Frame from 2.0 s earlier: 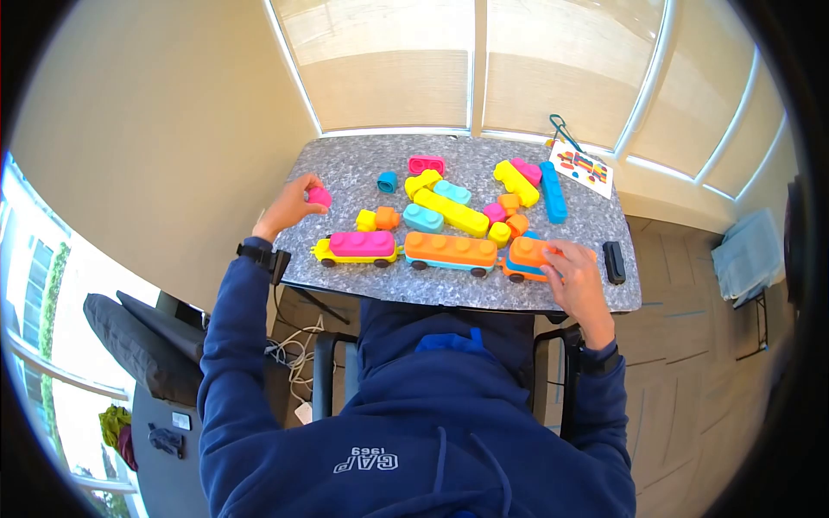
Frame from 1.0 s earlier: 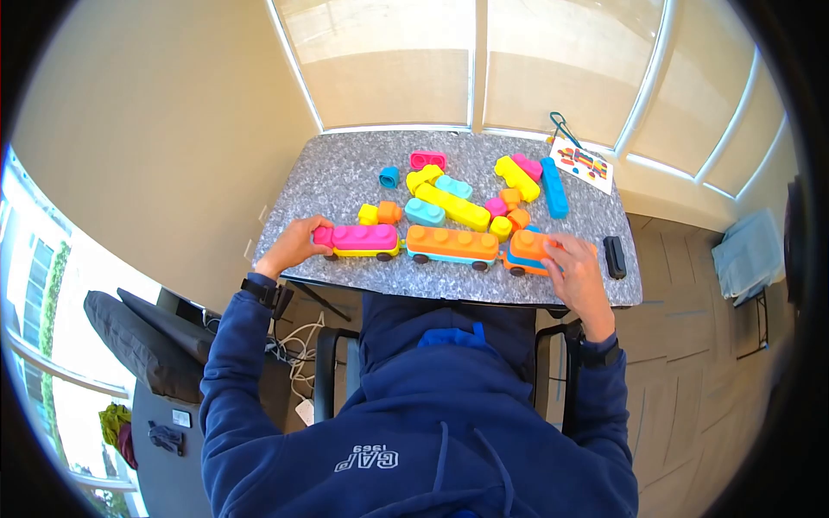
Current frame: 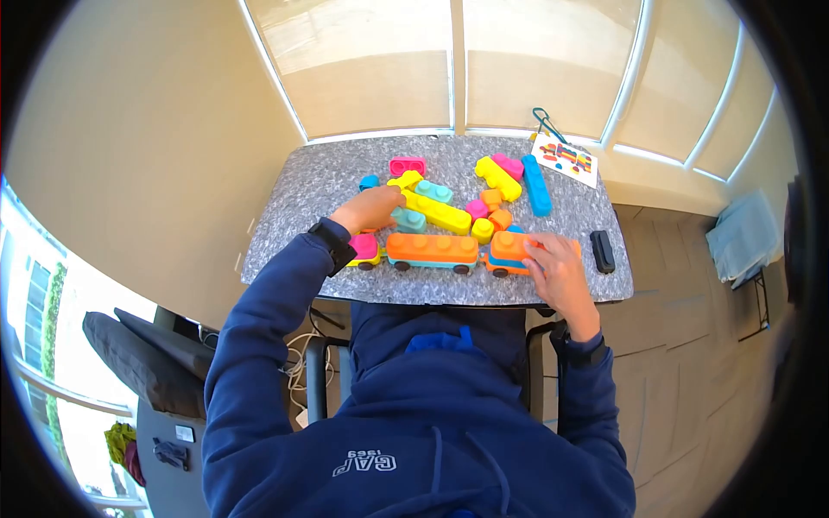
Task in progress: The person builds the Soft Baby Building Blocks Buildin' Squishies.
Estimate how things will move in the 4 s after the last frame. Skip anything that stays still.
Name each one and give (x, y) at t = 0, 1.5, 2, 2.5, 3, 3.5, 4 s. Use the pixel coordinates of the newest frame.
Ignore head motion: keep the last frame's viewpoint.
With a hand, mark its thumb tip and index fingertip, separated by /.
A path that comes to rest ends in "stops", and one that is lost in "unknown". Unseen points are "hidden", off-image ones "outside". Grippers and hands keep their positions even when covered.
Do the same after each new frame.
light blue two-stud block: (408, 220) (351, 238) stops
small yellow block: (348, 224) (348, 224) (348, 224) (349, 220) (335, 211) (311, 241) (317, 244)
left hand: (391, 223)/(399, 205) (345, 241)/(346, 222) (349, 244)/(349, 225) (347, 220)/(347, 207) (332, 215)/(326, 203) (305, 229)/(312, 226) (312, 223)/(317, 230)

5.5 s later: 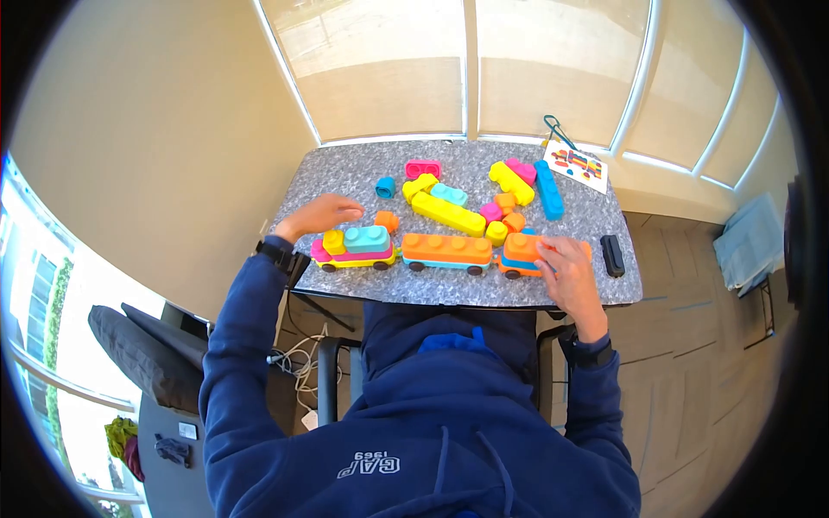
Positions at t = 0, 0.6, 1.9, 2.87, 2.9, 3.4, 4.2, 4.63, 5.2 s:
small orange block: (386, 221) (385, 219) (350, 230) stops
yellow three-stud block: (512, 183) (512, 183) (512, 183) (512, 183) (512, 183) (512, 183) (495, 172) (457, 233) (458, 240)
left hand: (358, 211)/(360, 209) (379, 225)/(387, 211) (351, 238)/(350, 216) (425, 193)/(422, 180) (433, 191)/(430, 180) (502, 173)/(514, 172) (473, 175)/(479, 160) (446, 237)/(450, 218) (447, 243)/(452, 228)

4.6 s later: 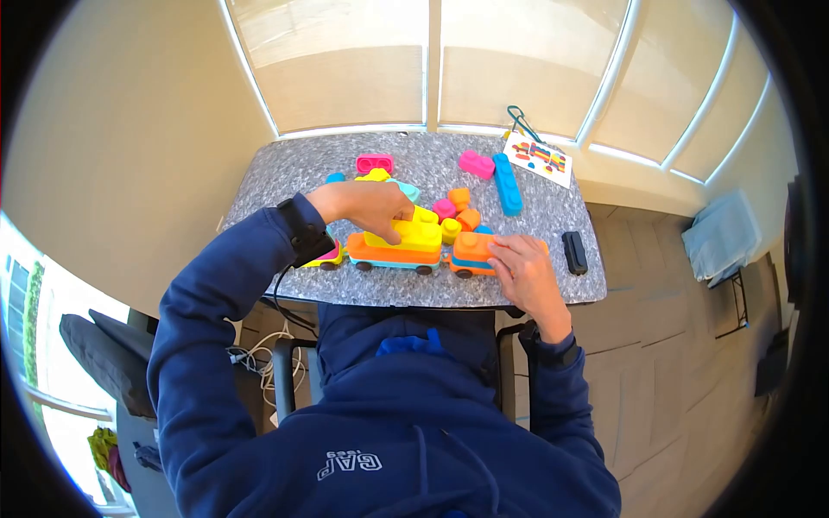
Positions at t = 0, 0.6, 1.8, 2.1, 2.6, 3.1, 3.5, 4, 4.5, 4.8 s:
small blue block: (335, 179) (335, 179) (342, 164) (347, 180) (351, 231) (354, 241) stops
pink two-stud block: (477, 164) (477, 164) (477, 164) (477, 164) (472, 164) (470, 164) (446, 158) (409, 230) stops
left hand: (394, 238)/(399, 217) (396, 244)/(401, 228) (338, 173)/(333, 163) (339, 191)/(352, 166) (348, 236)/(356, 219) (347, 242)/(355, 229) (349, 245)/(357, 228) (339, 220)/(353, 189) (364, 153)/(369, 143) (371, 161)/(376, 152)
right hand: (495, 261)/(493, 246) (495, 259)/(494, 247) (499, 173)/(500, 166) (483, 164)/(480, 144) (479, 165)/(471, 148) (477, 166)/(473, 151) (453, 167)/(444, 137) (421, 239)/(401, 214) (420, 242)/(400, 217) (430, 241)/(413, 210)

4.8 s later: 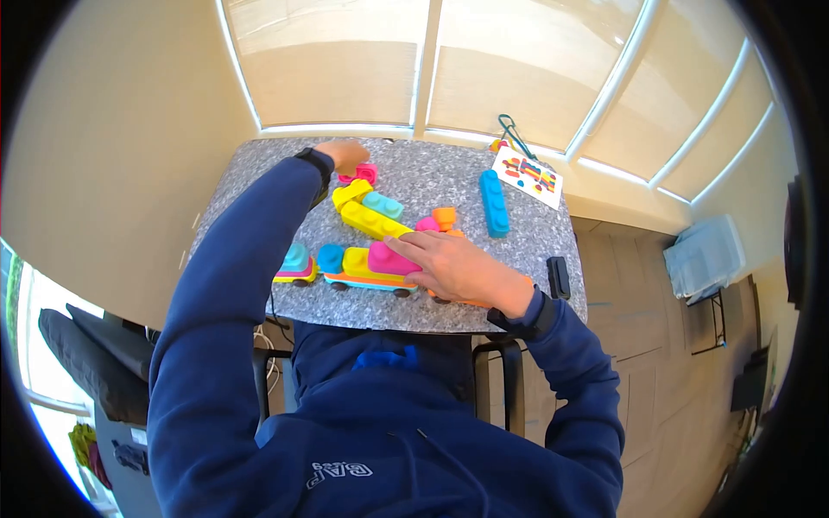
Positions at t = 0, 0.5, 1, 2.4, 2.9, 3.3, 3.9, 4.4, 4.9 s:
pink two-stud block: (360, 175) (361, 167) (336, 187) (356, 263) (342, 256) stops
small yellow block: (432, 251) (432, 251) (432, 251) (432, 251) (432, 251) (431, 250) (440, 229) (515, 269) (506, 274)
yellow two-stud block: (351, 192) (351, 192) (351, 192) (351, 192) (351, 192) (351, 192) (343, 193) (399, 175) (468, 266)
left hand: (354, 170)/(360, 160) (350, 168)/(352, 153) (327, 207)/(341, 168) (342, 274)/(345, 245) (359, 184)/(340, 165) (353, 186)/(336, 178) (343, 192)/(340, 178) (389, 166)/(385, 149) (470, 263)/(482, 243)
right hand: (413, 272)/(396, 239) (508, 269)/(507, 253) (510, 260)/(511, 247) (456, 240)/(460, 233) (444, 239)/(447, 225) (440, 254)/(446, 234) (453, 231)/(454, 217) (527, 274)/(529, 254) (517, 277)/(521, 261)

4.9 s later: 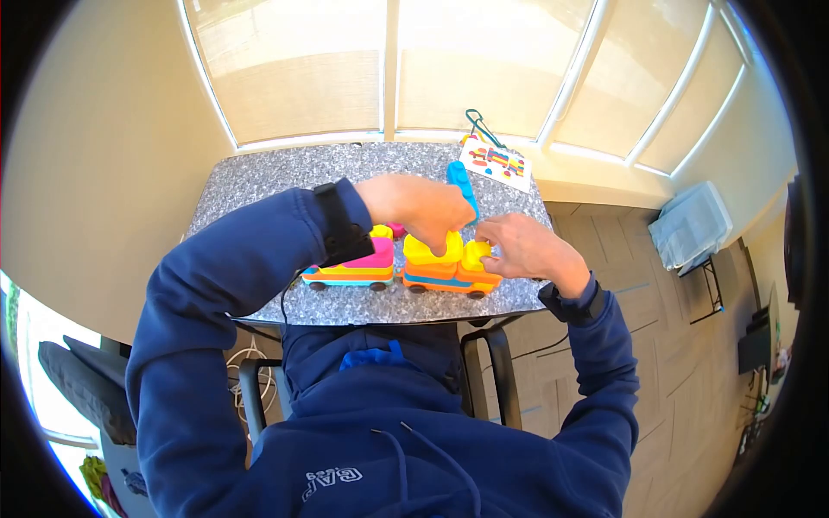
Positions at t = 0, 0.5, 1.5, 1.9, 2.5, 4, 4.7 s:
small yellow block: (475, 255) (476, 259) (469, 260) (450, 258) stops
yellow two-stud block: (434, 249) (436, 253) (433, 258) (413, 256) stops
small blue block: (438, 243) (438, 243) (438, 243) (438, 243) (438, 243) (489, 253) (474, 263)
long yellow four-stud block: (382, 232) (382, 232) (382, 232) (382, 232) (382, 232) (356, 185) (434, 235)
orange wheeled train car: (451, 278) (451, 278) (447, 279) (430, 278) stops
left hand: (436, 246)/(447, 227) (432, 252)/(442, 233) (433, 257)/(433, 247) (414, 257)/(419, 244) (349, 208)/(357, 193) (339, 180)/(343, 165) (420, 233)/(419, 216)
right hand: (486, 256)/(488, 240) (484, 260)/(486, 245) (478, 260)/(474, 247) (458, 260)/(455, 244) (448, 234)/(444, 219) (490, 264)/(493, 238) (468, 276)/(484, 246)

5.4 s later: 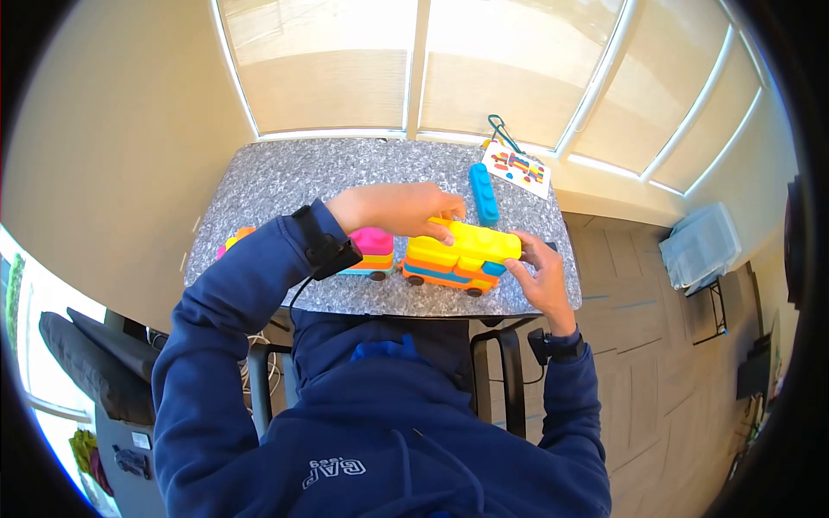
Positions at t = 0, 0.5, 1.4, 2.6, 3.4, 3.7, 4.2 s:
small orange block: (438, 205) (438, 205) (438, 205) (410, 138) (260, 235) stops
long blue four-stud block: (483, 193) (483, 193) (483, 193) (483, 193) (483, 187) (463, 136) (328, 216)
left hand: (450, 237)/(452, 219) (432, 237)/(448, 219) (399, 183)/(405, 175) (408, 156)/(415, 135) (264, 242)/(269, 222) (263, 246)/(268, 227) (265, 241)/(271, 202)
right hand: (505, 257)/(512, 231) (506, 261)/(512, 234) (510, 265)/(515, 234) (503, 209)/(508, 193) (491, 197)/(500, 185) (488, 162)/(496, 135) (376, 224)/(356, 194)

